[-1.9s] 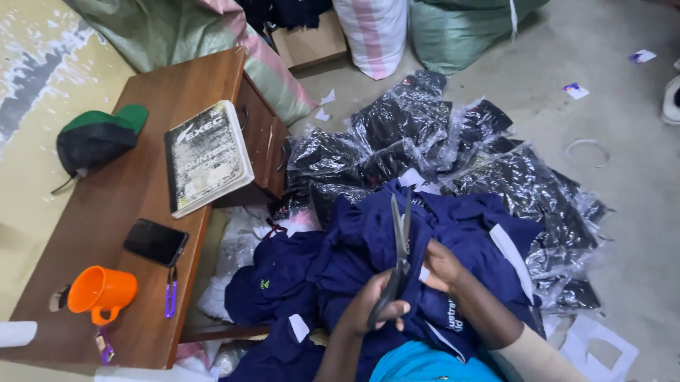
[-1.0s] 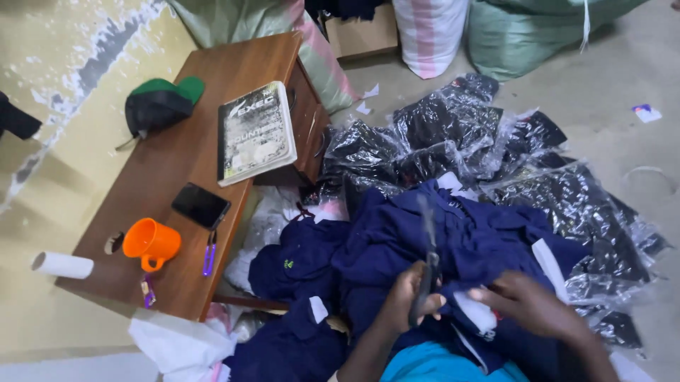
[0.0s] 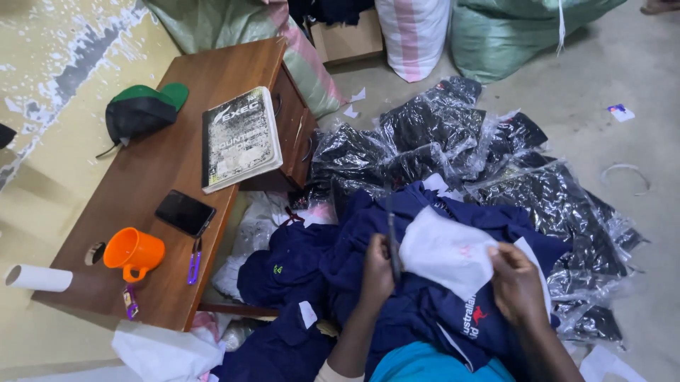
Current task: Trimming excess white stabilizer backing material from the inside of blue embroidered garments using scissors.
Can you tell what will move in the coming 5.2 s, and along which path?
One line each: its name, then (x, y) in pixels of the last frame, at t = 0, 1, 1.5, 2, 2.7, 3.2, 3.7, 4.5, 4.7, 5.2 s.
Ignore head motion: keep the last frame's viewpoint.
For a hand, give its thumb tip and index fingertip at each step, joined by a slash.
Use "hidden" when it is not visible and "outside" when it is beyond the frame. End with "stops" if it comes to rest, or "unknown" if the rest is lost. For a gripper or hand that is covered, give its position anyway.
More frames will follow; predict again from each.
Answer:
black-handled scissors: (393, 242) (445, 266) (412, 228) (405, 224) (425, 340) (423, 322) (430, 307) (424, 293) (421, 288) (400, 298)
navy embroidered polo shirt: (409, 249) (405, 241) (402, 241) (415, 242) (403, 240) (392, 243) (384, 242) (382, 244) (384, 242) (389, 244)
white stabilizer backing piece: (446, 250) (469, 251) (454, 247) (439, 264) (468, 232) (468, 238) (459, 241) (457, 257) (454, 265) (457, 276)
left hand: (404, 252)/(395, 243) (452, 300)/(444, 285) (432, 258)/(413, 238) (418, 249)/(406, 232) (397, 372)/(392, 364) (418, 365)/(405, 342) (415, 357)/(403, 333) (420, 343)/(406, 328) (422, 336)/(406, 323) (376, 333)/(370, 320)
right hand: (496, 255)/(493, 249) (486, 269)/(483, 280) (468, 275)/(463, 273) (457, 275)/(451, 284) (489, 239)/(472, 244) (477, 257)/(463, 265) (469, 266)/(457, 275) (458, 291)/(447, 280) (454, 299)/(446, 297) (471, 279)/(460, 271)

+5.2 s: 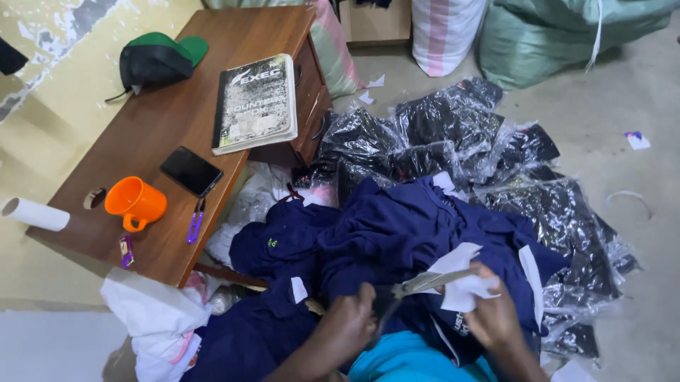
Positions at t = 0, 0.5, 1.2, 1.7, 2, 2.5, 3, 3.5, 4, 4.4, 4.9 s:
black-handled scissors: (402, 290) (396, 306) (431, 310) (436, 309) (407, 303) (394, 312) (392, 318) (398, 309) (386, 296) (398, 256) (376, 204)
navy embroidered polo shirt: (395, 236) (402, 236) (403, 240) (403, 240) (403, 240) (407, 243) (399, 246) (395, 248) (389, 243) (394, 243) (390, 247)
white stabilizer backing piece: (459, 276) (488, 281) (489, 282) (475, 291) (463, 298) (479, 291) (465, 293) (440, 297) (406, 290) (396, 296) (441, 291)
left hand: (373, 320)/(368, 307) (358, 325)/(361, 310) (402, 346)/(403, 323) (406, 345)/(403, 322) (371, 326)/(371, 308) (351, 331)/(356, 310) (366, 349)/(363, 334) (369, 339)/(363, 325) (354, 344)/(348, 337) (382, 292)/(371, 273) (377, 234)/(368, 210)
right hand: (473, 281)/(463, 272) (485, 279)/(472, 267) (492, 296)/(482, 280) (467, 313)/(485, 328) (468, 313)/(465, 306) (474, 296)/(479, 300) (459, 312)/(459, 305) (424, 316)/(435, 293) (404, 307)/(412, 274) (402, 304)/(400, 294) (440, 297)/(444, 281)

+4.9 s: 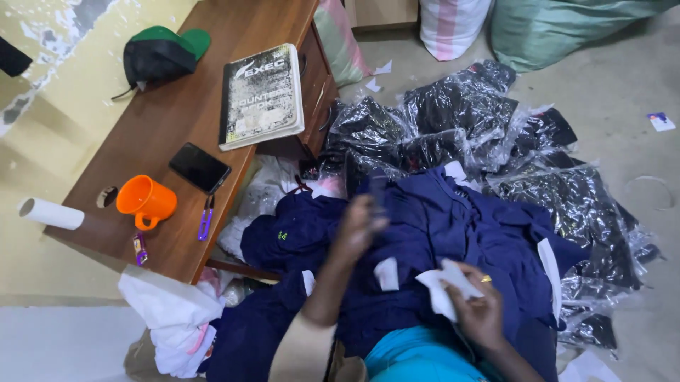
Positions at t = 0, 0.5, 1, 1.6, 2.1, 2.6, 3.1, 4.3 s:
black-handled scissors: (377, 199) (362, 220) (346, 243) (436, 252) (424, 249) (411, 239) (392, 247) (401, 225)
navy embroidered polo shirt: (393, 244) (347, 278) (294, 317) stops
white stabilizer backing piece: (446, 286) (462, 237) (462, 173) (477, 170) stops
navy embroidered polo shirt: hidden (438, 254) (438, 254) (457, 242) (448, 238) (469, 240) (467, 237) (442, 238)
right hand: (447, 291)/(450, 274) (462, 247)/(467, 247) (466, 164)/(476, 171) (482, 291)/(500, 269) (455, 255)/(457, 241) (454, 304)/(445, 263) (429, 295)/(431, 256) (475, 268)/(450, 244)

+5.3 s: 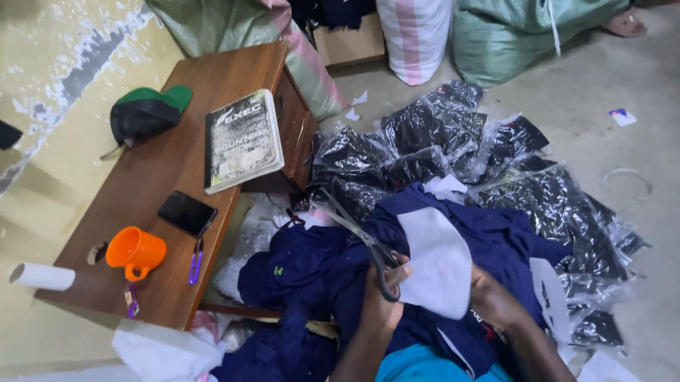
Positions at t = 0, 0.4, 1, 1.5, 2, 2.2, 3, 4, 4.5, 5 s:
black-handled scissors: (371, 243) (386, 243) (446, 285) (452, 293) (445, 304) (453, 296) (458, 291) (410, 304) (409, 315) (439, 312)
navy embroidered polo shirt: (430, 249) (428, 250) (416, 244) (420, 239) (414, 243) (410, 242) (404, 249) (411, 245) stops
white stabilizer backing piece: (436, 262) (452, 254) (482, 255) (511, 233) (511, 228) (505, 237) (503, 249) (477, 283) (507, 294) (493, 300)
left hand: (407, 271)/(401, 256) (420, 281)/(414, 264) (443, 324)/(434, 306) (437, 336)/(431, 318) (428, 356)/(419, 337) (432, 342)/(424, 324) (446, 333)/(434, 312) (377, 327)/(377, 309) (373, 332)/(374, 316) (403, 349)/(400, 330)
right hand: (463, 264)/(462, 244) (485, 282)/(481, 268) (488, 268)/(475, 264) (517, 247)/(505, 242) (516, 236)/(500, 231) (507, 251)/(491, 249) (498, 273)/(485, 280) (498, 281)/(483, 275) (504, 294)/(491, 279) (493, 315)/(483, 304)

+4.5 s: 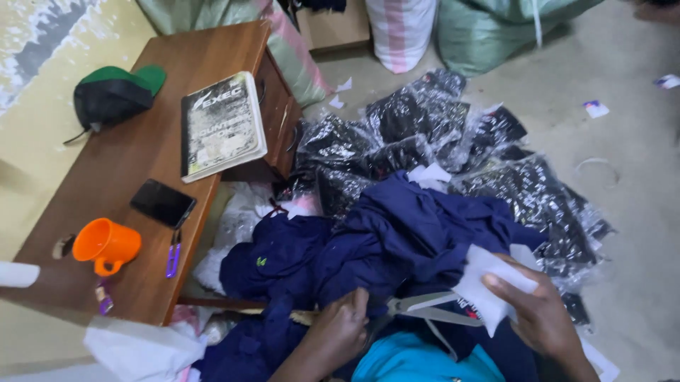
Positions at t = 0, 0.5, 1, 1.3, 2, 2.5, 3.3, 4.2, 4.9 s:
black-handled scissors: (395, 307) (425, 304) (406, 303) (401, 309) (395, 224) (364, 243) (387, 319) (406, 303) (383, 297)
navy embroidered polo shirt: (404, 236) (402, 236) (409, 237) (416, 239) (414, 244) (418, 237) (405, 235) (400, 236) (406, 237)
white stabilizer backing piece: (491, 284) (476, 291) (468, 304) (461, 315) (426, 308) (449, 266) (480, 250) (449, 280) (452, 298)
left hand: (360, 324)/(361, 309) (390, 340)/(387, 322) (365, 322)/(367, 309) (356, 312)/(364, 291) (414, 270)/(403, 251) (378, 283)/(364, 278) (363, 357)/(358, 341) (387, 345)/(381, 319) (350, 316)/(353, 301)
right hand: (488, 285)/(476, 270) (478, 306)/(468, 295) (476, 312)/(462, 288) (469, 291)/(473, 282) (422, 304)/(417, 297) (449, 269)/(450, 271) (476, 253)/(486, 251) (441, 296)/(440, 287) (468, 277)/(444, 269)

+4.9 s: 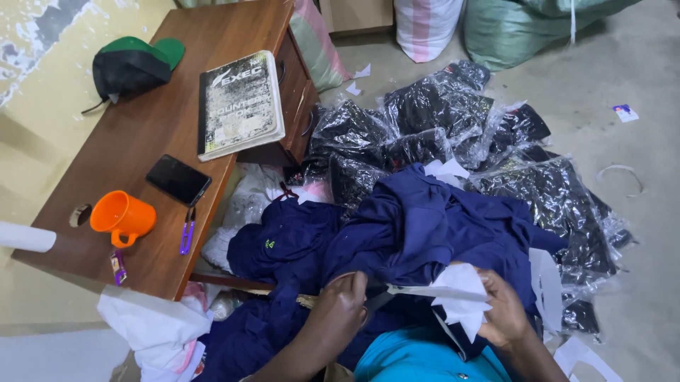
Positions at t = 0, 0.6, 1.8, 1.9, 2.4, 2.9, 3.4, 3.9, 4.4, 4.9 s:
black-handled scissors: (393, 290) (379, 313) (398, 301) (399, 279) (437, 183) (405, 199) (372, 216) (336, 234) (423, 249) (438, 257)
navy embroidered polo shirt: (420, 231) (419, 230) (420, 228) (420, 231) (450, 241) (363, 277) (276, 314) stops
white stabilizer backing piece: (463, 297) (439, 307) (415, 309) (411, 327) (455, 326) (471, 262) (471, 166) (461, 159) stops
navy embroidered polo shirt: hidden hidden hidden hidden hidden (436, 251) (436, 251) (436, 251) (436, 251) (442, 238)
left hand: (358, 306)/(362, 291) (345, 342)/(348, 320) (370, 328)/(366, 316) (382, 308)/(371, 298) (419, 208)/(409, 195) unknown
right hand: (481, 276)/(457, 267) (442, 298)/(442, 280) (425, 316)/(420, 307) (421, 325)/(408, 309) (439, 316)/(435, 312) (467, 260)/(459, 255) (489, 157)/(488, 159) (474, 228)/(494, 231) (583, 235)/(585, 226) (497, 280)/(494, 261)

